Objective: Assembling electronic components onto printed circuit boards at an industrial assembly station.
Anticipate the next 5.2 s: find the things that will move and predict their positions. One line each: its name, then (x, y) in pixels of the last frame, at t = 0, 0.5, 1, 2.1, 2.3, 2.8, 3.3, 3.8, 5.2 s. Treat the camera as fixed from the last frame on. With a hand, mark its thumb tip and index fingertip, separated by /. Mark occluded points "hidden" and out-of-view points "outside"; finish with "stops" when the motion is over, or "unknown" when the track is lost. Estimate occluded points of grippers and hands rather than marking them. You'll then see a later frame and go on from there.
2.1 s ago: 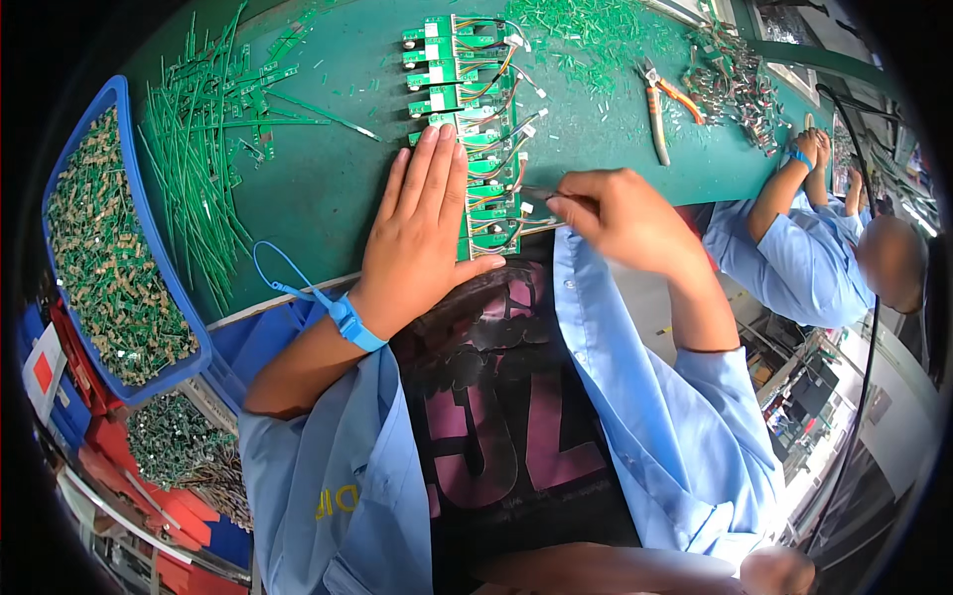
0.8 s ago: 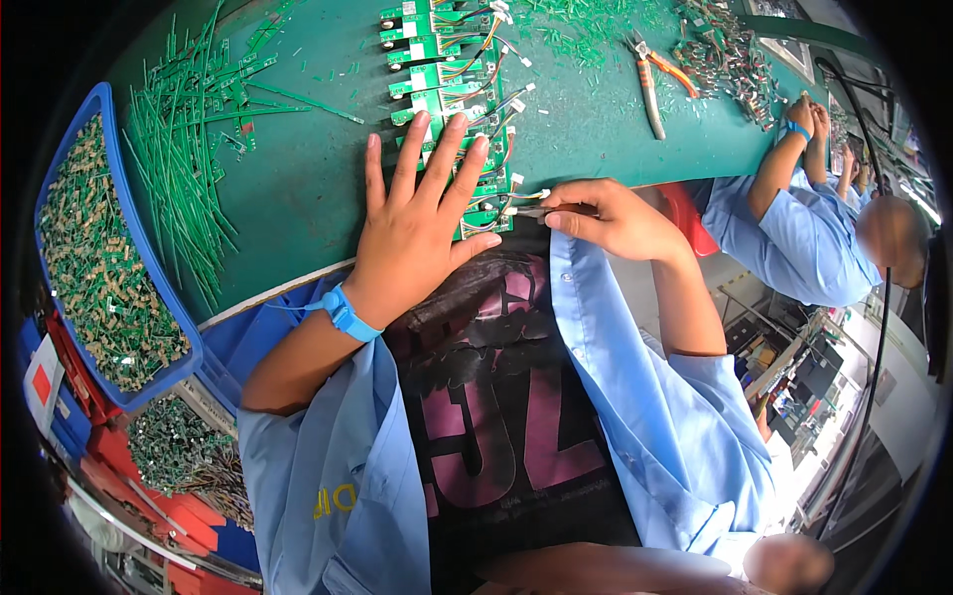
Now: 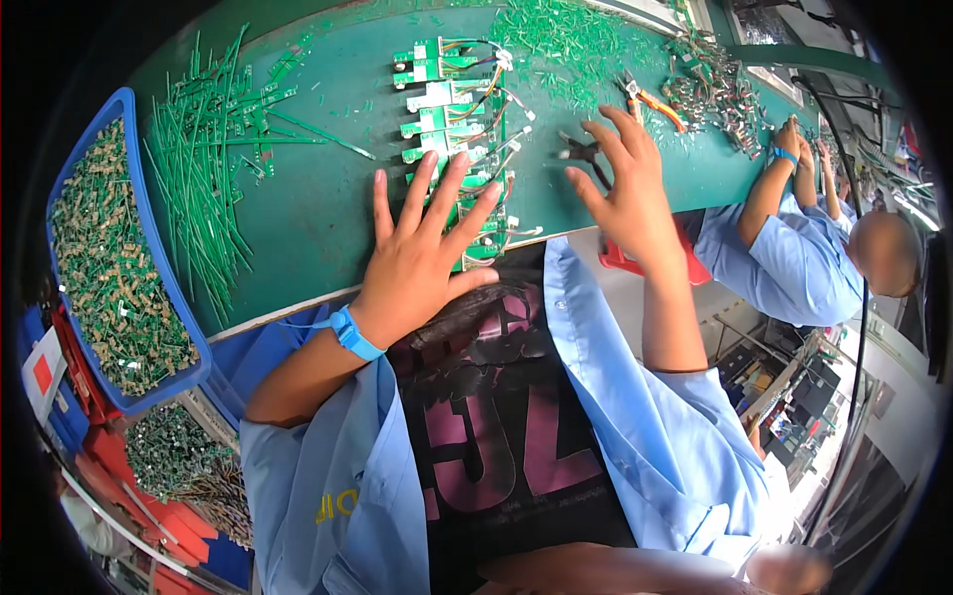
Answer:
long row of green circuit boards with wires: (459, 149) (471, 150) (472, 157) (459, 159) (459, 159) (459, 159) (459, 159) (459, 159) (436, 159)
thin green circuit board edge strip: hidden (494, 109) (530, 87) outside outside outside outside hidden hidden
left hand: (492, 271)/(494, 185) (486, 164)/(457, 77) (486, 169)/(453, 80) outside outside outside outside (206, 233)/(185, 221) (396, 68)/(404, 46)
right hand: (586, 166)/(589, 149) (499, 118)/(499, 125) (527, 113)/(521, 93) outside outside outside outside (443, 44)/(458, 33) (609, 200)/(608, 126)

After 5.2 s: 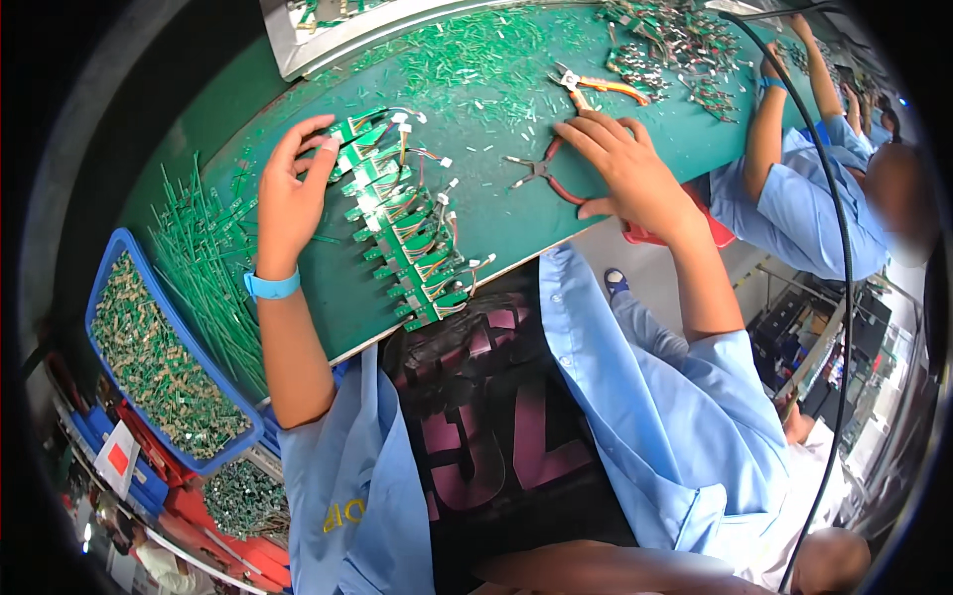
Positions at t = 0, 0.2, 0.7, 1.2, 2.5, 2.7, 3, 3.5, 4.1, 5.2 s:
orange-handled cutters: (581, 89) (581, 89) (573, 162) (515, 298) (542, 291) (514, 244) (492, 255) (483, 254) (546, 184) (498, 201)
left hand: (333, 148)/(335, 122) (355, 179)/(341, 138) (459, 311)/(440, 267) (457, 306)/(448, 284) (464, 286)/(461, 284) (465, 286)/(461, 283) (465, 285)/(460, 286) (466, 285)/(460, 287) (464, 286)/(454, 261) (455, 273)/(427, 217)
right hand: (584, 201)/(558, 128) (602, 165)/(601, 89) (617, 187)/(589, 142) (565, 290)/(521, 258) (572, 291)/(565, 267) (548, 252)/(539, 229) (517, 247)/(512, 230) (507, 249)/(505, 231) (587, 203)/(559, 163) (540, 204)/(507, 179)

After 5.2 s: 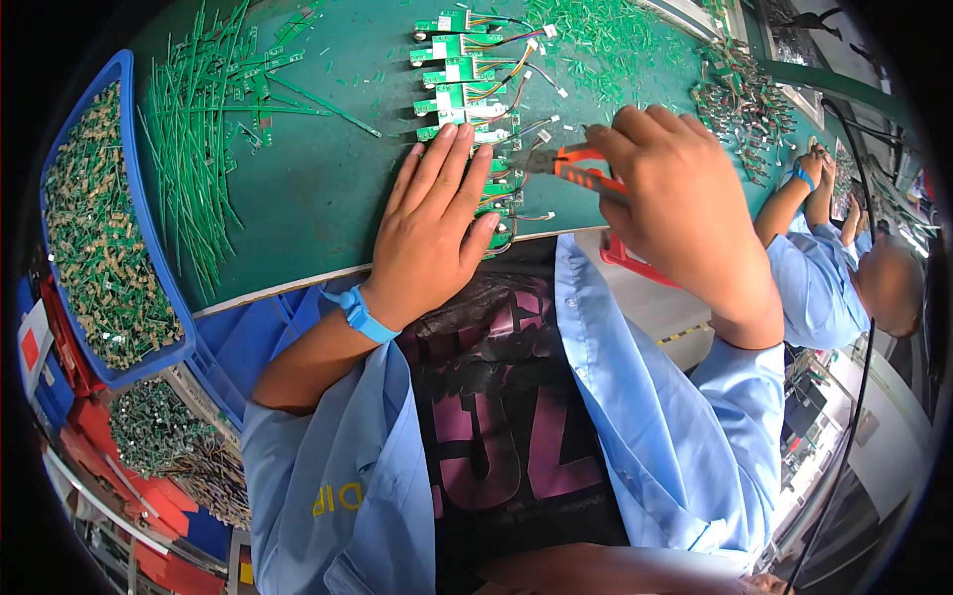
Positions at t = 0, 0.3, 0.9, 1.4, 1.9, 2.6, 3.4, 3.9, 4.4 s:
orange-handled cutters: (570, 164) (562, 103) (543, 112) (546, 67) (589, 74) (665, 121) stops
tiny green circuit board piece: hidden hidden hidden hidden hidden hidden (499, 163) (500, 169) (456, 163)
left hand: (492, 221)/(492, 149) (495, 197)/(471, 114) (492, 195)/(468, 114) (486, 130)/(453, 49) (482, 128)/(455, 49) (492, 206)/(471, 112) (475, 172)/(486, 129) (480, 181)/(491, 164) (460, 186)/(435, 163)
right hand: (620, 182)/(603, 144) (618, 123)/(597, 78) (593, 125)/(581, 89) (597, 75)/(583, 36) (616, 109)/(615, 72) (500, 147)/(512, 146) (513, 221)/(526, 225) (519, 225)/(521, 178) (546, 191)/(552, 137)

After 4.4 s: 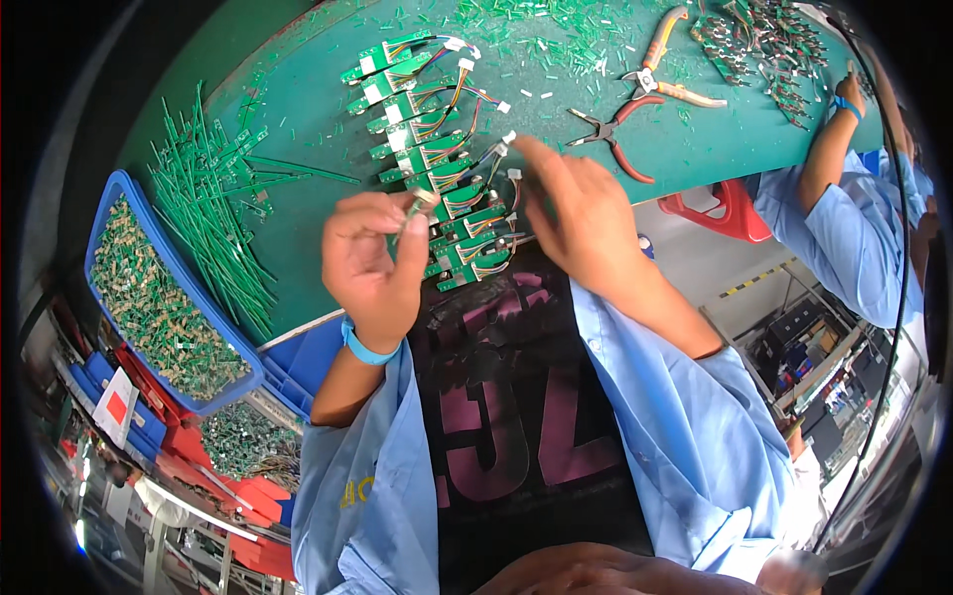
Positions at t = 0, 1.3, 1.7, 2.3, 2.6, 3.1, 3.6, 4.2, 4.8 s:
orange-handled cutters: (657, 77) (657, 77) (652, 73) (622, 209) (559, 242) (557, 237) (543, 233) (545, 211) (523, 192)
left hand: (433, 223)/(398, 215) (471, 278)/(475, 244) (471, 274)/(468, 230) (476, 270)/(486, 250) (477, 263)/(494, 240) (475, 265)/(493, 238) (479, 266)/(493, 236) (477, 270)/(474, 203) (491, 263)/(455, 172)
right hand: (539, 190)/(527, 135) (662, 35)/(659, 4) (699, 85)/(652, 26) (662, 232)/(641, 202) (578, 285)/(568, 263) (574, 270)/(556, 252) (553, 270)/(531, 246) (571, 241)/(561, 200) (548, 246)/(523, 217)

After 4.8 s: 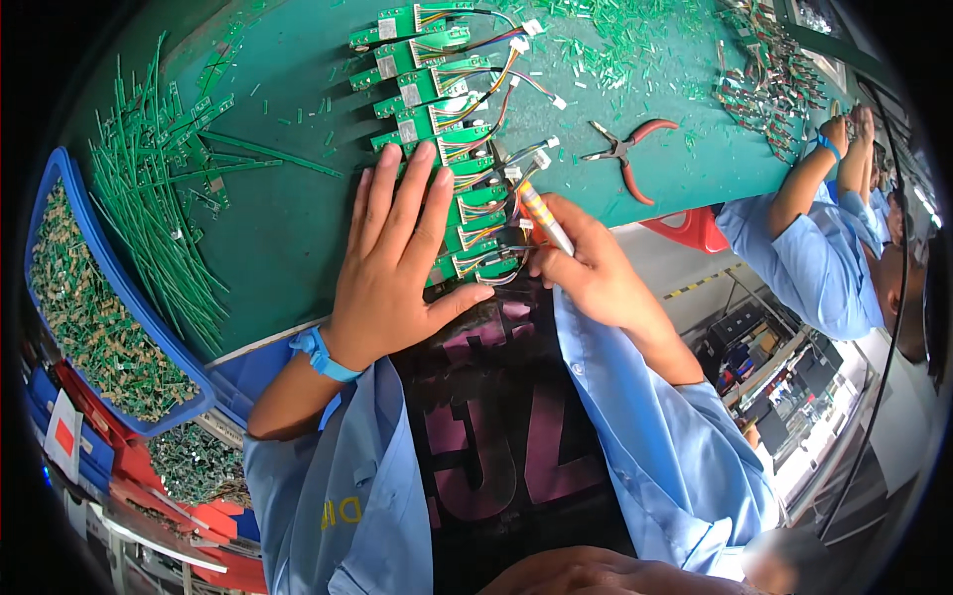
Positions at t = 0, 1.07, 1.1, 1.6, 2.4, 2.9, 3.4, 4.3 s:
orange-handled cutters: (530, 201) (546, 200) (546, 200) (532, 128) (614, 91) (645, 91) (675, 92) (675, 92)
long row of green circuit boards with wires: (444, 143) (452, 138) (452, 138) (446, 142) (435, 146) (456, 179) (397, 145) (356, 145)
right hand: (546, 260)/(519, 226) (544, 250)/(525, 213) (544, 249)/(526, 214) (548, 202)/(517, 158) (619, 147)/(631, 89) (532, 32)/outside (436, 8)/outside (383, 161)/(373, 70)

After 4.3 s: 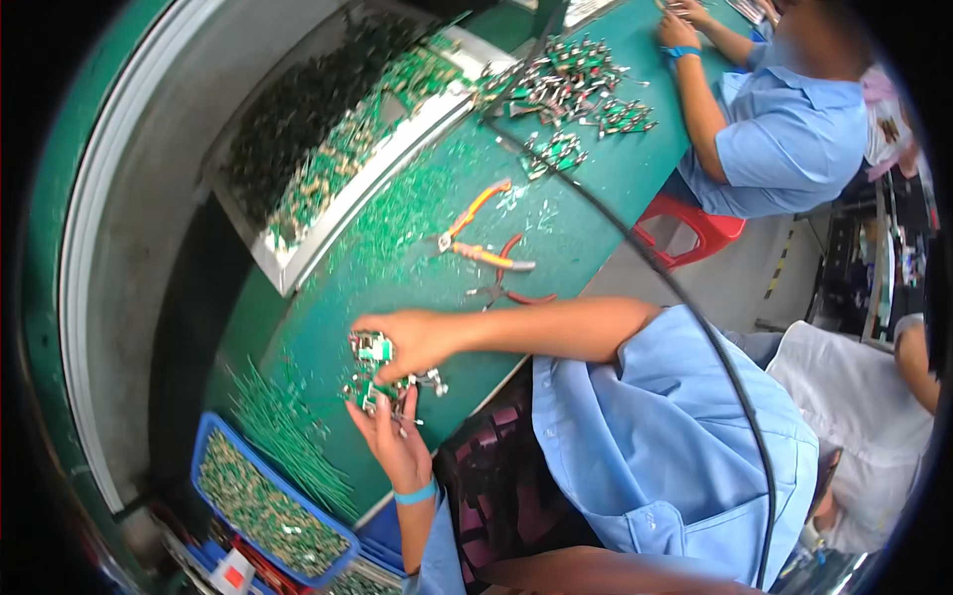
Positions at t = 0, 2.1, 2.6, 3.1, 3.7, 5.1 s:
long row of green circuit boards with wires: (378, 375) (585, 20) (578, 60) (593, 45) hidden hidden
green circuit board panel with white connectors: (554, 155) (554, 155) (554, 155) (502, 179) (394, 349) (426, 337)
green circuit board panel with wires: hidden hidden hidden (529, 77) (495, 107) (411, 299)
left hand: (379, 399)/(352, 384) (604, 24)/(610, 21) (546, 80)/(552, 57) (475, 176)/(469, 154) (376, 366)/(361, 351) (444, 344)/(365, 299)
right hand: (387, 379)/(361, 336) (605, 18)/(594, 8) (595, 70)/(585, 51) (550, 154)/(535, 103) (517, 124)/(500, 80) (432, 302)/(430, 284)

